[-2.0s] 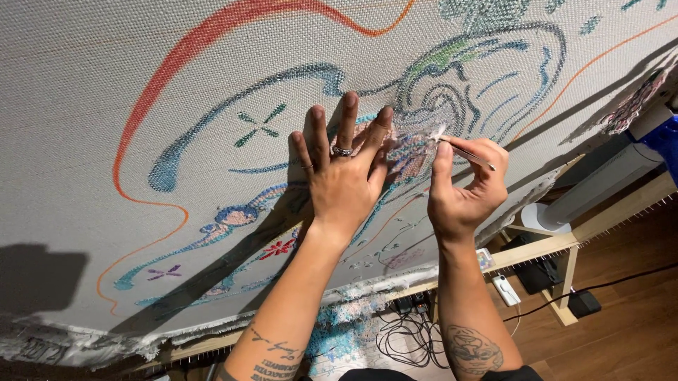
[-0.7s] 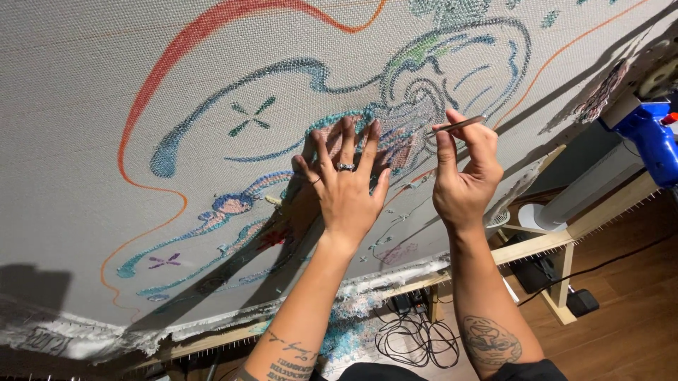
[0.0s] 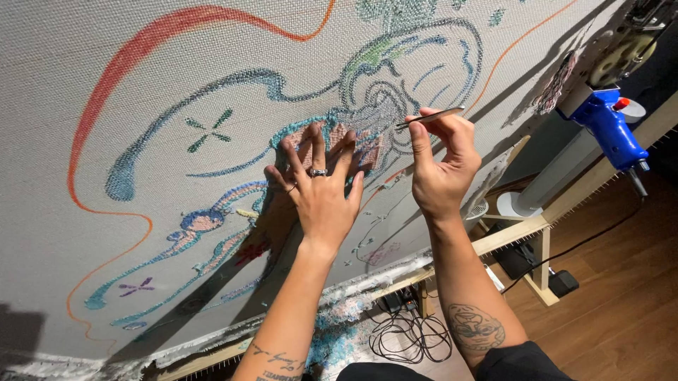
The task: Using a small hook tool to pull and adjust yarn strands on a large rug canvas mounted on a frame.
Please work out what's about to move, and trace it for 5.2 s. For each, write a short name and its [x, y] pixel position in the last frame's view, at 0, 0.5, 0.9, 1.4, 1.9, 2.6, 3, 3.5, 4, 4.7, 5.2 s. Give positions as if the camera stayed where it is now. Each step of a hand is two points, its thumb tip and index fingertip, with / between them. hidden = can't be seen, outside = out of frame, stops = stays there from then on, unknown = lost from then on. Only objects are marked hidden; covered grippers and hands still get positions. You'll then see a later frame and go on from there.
metal tweezers: [430, 117] [390, 150] [362, 161] [369, 162] [354, 162] [358, 160] [380, 156] [357, 160] [361, 161] [363, 162] [356, 162]
left hand: [362, 174]/[358, 137] [360, 184]/[347, 145] [356, 197]/[349, 161] [353, 200]/[349, 160] [347, 209]/[347, 169] [348, 209]/[348, 165] [356, 199]/[350, 161] [348, 212]/[350, 169] [347, 211]/[347, 164] [354, 198]/[350, 167] [350, 203]/[349, 165]
right hand: [411, 122]/[420, 110] [371, 145]/[378, 138] [344, 155]/[353, 155] [356, 150]/[359, 158] [344, 148]/[347, 156] [344, 150]/[350, 153] [365, 144]/[370, 147] [345, 148]/[351, 152] [346, 151]/[354, 153] [347, 150]/[354, 151] [345, 152]/[348, 157]

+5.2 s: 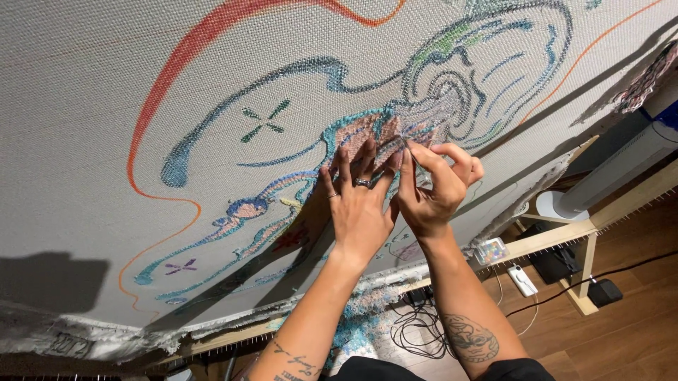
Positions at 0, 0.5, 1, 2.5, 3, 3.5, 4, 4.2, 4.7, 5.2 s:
metal tweezers: [416, 159] [409, 157] [422, 163] [424, 162] [461, 150] [491, 160] [513, 165] [524, 169] [458, 188] [442, 204]
left hand: [394, 199]/[398, 159] [395, 199]/[394, 167] [398, 198]/[399, 162] [334, 238]/[329, 235] [341, 237]/[338, 234] [412, 146]/[395, 145] [441, 143]/[443, 137] [437, 167]/[433, 166] [428, 191]/[422, 182] [413, 188]/[416, 184]
right hand: [406, 147]/[408, 152] [399, 149]/[407, 151] [408, 152]/[415, 154] [404, 151]/[412, 152] [445, 148]/[450, 150] [475, 159]/[481, 159] [497, 163]/[503, 163] [508, 166]/[513, 167] [442, 186]/[444, 186] [423, 204]/[425, 203]

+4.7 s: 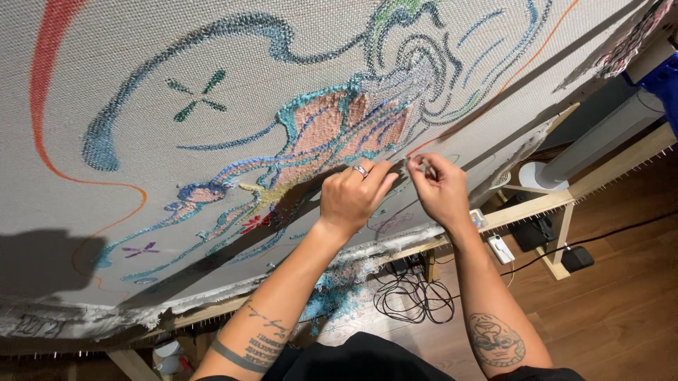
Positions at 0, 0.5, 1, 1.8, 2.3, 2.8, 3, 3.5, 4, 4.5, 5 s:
metal tweezers: [426, 167] [411, 185] [395, 202] [386, 212] [371, 219] [367, 230] [363, 235] [382, 219] [341, 209] [356, 190] [334, 206]
left hand: [392, 172]/[387, 163] [378, 169]/[381, 165] [351, 234]/[342, 235] [344, 211]/[344, 215] [340, 248]/[335, 249] [346, 251]/[345, 254] [337, 252]/[332, 253] [358, 258]/[354, 251] [299, 256]/[297, 257] [275, 266]/[275, 268] [251, 266]/[253, 269]
right hand: [409, 165]/[411, 166] [391, 186]/[393, 184] [380, 207]/[379, 208] [372, 217]/[379, 219] [359, 225]/[364, 226] [354, 237]/[362, 237] [352, 242]/[355, 243] [370, 220]/[369, 220] [328, 210]/[332, 216] [345, 193]/[349, 193] [327, 210]/[333, 212]

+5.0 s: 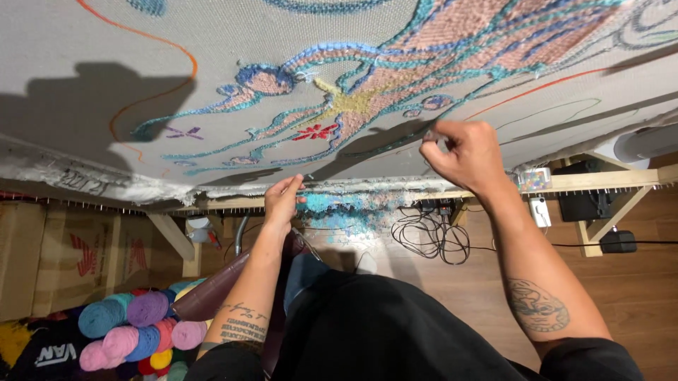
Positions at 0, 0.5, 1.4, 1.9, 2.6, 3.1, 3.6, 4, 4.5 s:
metal tweezers: [434, 137] [468, 125] [537, 111] [580, 92] [642, 62] [666, 52] outside [670, 42] outside
left hand: [299, 177]/[299, 180] [319, 157]/[322, 166] [396, 134]/[390, 132] [425, 134]/[435, 132] [330, 102]/[331, 97] [314, 64]/[312, 56] [386, 62]/[395, 53] [538, 98]/[532, 70] [565, 23]/outside
right hand: [423, 140]/[430, 144] [468, 140]/[458, 143] [514, 111]/[509, 96] [555, 89]/[561, 72] [616, 65]/[634, 50] [635, 61]/[659, 37] [668, 56]/outside [636, 30]/outside outside

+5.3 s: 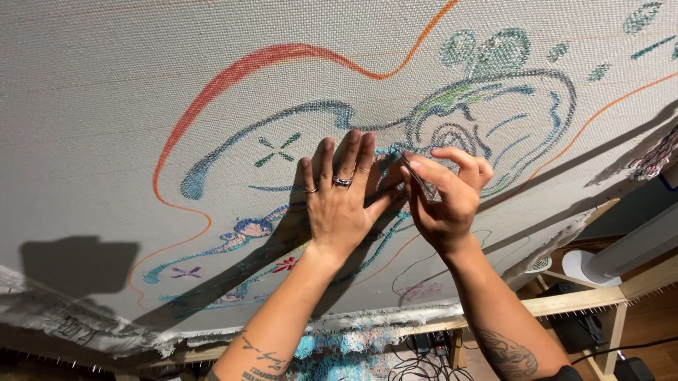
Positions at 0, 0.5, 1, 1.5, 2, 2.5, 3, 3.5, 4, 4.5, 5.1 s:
metal tweezers: [417, 176] [420, 183] [420, 186] [403, 178] [404, 184] [428, 185] [410, 183] [441, 185] [411, 180] [418, 183] [418, 184]
left hand: [396, 194]/[375, 138] [398, 194]/[373, 139] [394, 194]/[369, 140] [392, 195]/[368, 142] [395, 192]/[369, 143] [395, 193]/[370, 141] [394, 194]/[372, 142] [393, 194]/[371, 142] [392, 195]/[371, 143] [394, 198]/[385, 151] [397, 208]/[379, 202]
right hand: [400, 168]/[407, 163] [401, 172]/[409, 168] [405, 170]/[409, 165] [385, 165]/[391, 159] [391, 171]/[398, 169] [413, 167]/[419, 167] [393, 170]/[402, 167] [422, 169]/[432, 165] [396, 163]/[401, 165] [400, 179]/[407, 172] [402, 174]/[411, 176]

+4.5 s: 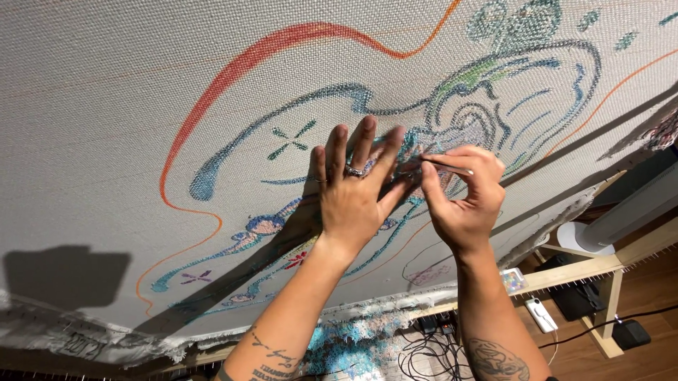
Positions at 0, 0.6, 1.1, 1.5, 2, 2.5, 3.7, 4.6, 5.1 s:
metal tweezers: [445, 166] [447, 167] [452, 171] [439, 165] [475, 166] [446, 157] [451, 168] [465, 170] [440, 166]
left hand: [412, 182]/[404, 134] [419, 193]/[398, 188] [411, 180]/[407, 133] stops
right hand: [425, 163]/[433, 154] [429, 157]/[440, 159] [436, 154]/[442, 158] [423, 150]/[431, 154] [454, 150]/[466, 147] [430, 145]/[437, 144] [432, 161]/[438, 154] [450, 151]/[460, 160] [428, 149]/[432, 147]

